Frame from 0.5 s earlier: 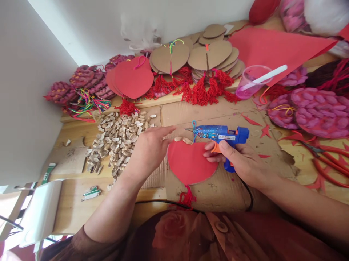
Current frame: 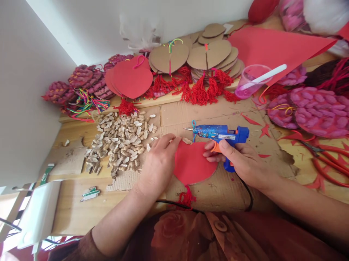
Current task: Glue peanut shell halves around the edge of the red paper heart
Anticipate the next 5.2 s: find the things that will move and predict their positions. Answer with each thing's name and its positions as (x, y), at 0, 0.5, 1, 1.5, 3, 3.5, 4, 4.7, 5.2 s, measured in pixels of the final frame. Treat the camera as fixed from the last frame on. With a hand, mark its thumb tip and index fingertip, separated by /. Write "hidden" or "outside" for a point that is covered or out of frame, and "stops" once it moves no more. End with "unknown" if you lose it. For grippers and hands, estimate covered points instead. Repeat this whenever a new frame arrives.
blue hot glue gun: (221, 135) (220, 134) (220, 134) (252, 143) (249, 123) (223, 145) (216, 148) (215, 152) (213, 151)
red paper heart with tassel: (193, 162) (193, 162) (193, 162) (192, 163) (197, 164) (193, 166) (199, 176) (193, 175) (186, 176)
pale peanut shell half: (179, 138) (178, 139) (180, 143) (183, 149) stops
left hand: (173, 146)/(181, 139) (176, 152)/(183, 141) (173, 152)/(181, 141) (179, 174)/(186, 160) (191, 214)/(188, 206) (177, 186)/(168, 186) (164, 188)/(170, 180) (165, 187)/(165, 182) (108, 186)/(105, 193)
right hand: (219, 141)/(207, 149) (219, 142)/(208, 149) (217, 141)/(207, 149) (264, 164)/(218, 151) (252, 127)/(224, 143) (238, 143)/(210, 169) (231, 143)/(205, 172) (224, 154)/(208, 171) (221, 151)/(204, 169)

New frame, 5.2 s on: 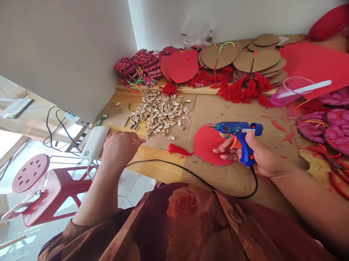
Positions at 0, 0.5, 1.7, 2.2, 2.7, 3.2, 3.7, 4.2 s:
left hand: (145, 139)/(141, 144) (187, 155)/(190, 151) (167, 127)/(165, 129) unknown

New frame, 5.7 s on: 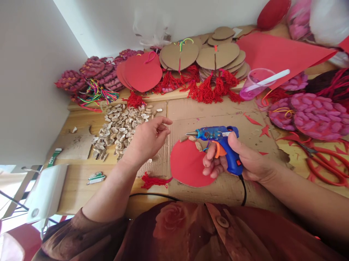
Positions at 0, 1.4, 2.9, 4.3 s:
left hand: (168, 131)/(171, 125) (134, 125)/(141, 122) (124, 133)/(136, 128) (156, 135)/(162, 132)

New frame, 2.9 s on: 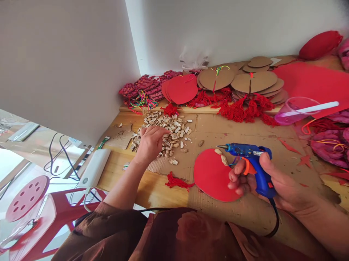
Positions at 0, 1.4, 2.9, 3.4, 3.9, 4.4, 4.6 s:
pale peanut shell half: hidden (192, 144) (211, 149) stops
left hand: (161, 135)/(170, 133) (186, 142)/(191, 141) (200, 141)/(207, 135) (201, 170)/(194, 171) outside/(224, 250) (194, 149)/(197, 149) (197, 149)/(199, 148)

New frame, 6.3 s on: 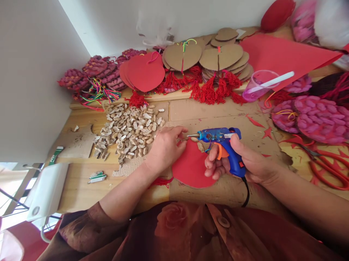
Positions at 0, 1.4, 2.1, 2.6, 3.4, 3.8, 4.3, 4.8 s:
left hand: (182, 140)/(188, 132) (171, 133)/(177, 129) (182, 141)/(186, 132) (183, 140)/(188, 136) (157, 124)/(163, 116) (131, 117)/(137, 109) (155, 124)/(157, 122) (169, 131)/(174, 128)
right hand: (232, 135)/(218, 161) (232, 135)/(216, 160) (232, 136)/(211, 160) stops

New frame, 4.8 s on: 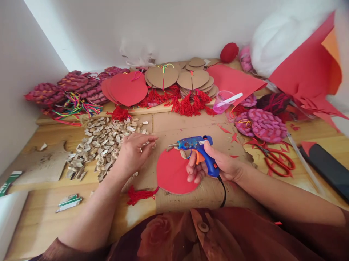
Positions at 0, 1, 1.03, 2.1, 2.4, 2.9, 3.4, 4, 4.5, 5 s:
blue hot glue gun: (196, 144) (198, 143) (198, 143) (199, 144) (198, 143) (198, 143) (207, 133) (216, 136) (240, 135) (212, 148)
left hand: (154, 142)/(158, 139) (172, 150)/(172, 147) (171, 149)/(172, 148) (140, 134)/(145, 130) (145, 137)/(147, 134) (143, 138)/(147, 134) (163, 150)/(167, 138) (180, 160)/(189, 156) (171, 146)/(172, 139) (168, 146)/(170, 142)
right hand: (204, 141)/(194, 164) (205, 142)/(195, 163) (205, 142)/(195, 164) (205, 143)/(196, 162) (205, 143)/(197, 163) (205, 141)/(194, 165) (212, 133)/(198, 150) (229, 139)/(203, 157) (235, 146)/(215, 147) (205, 159)/(199, 162)

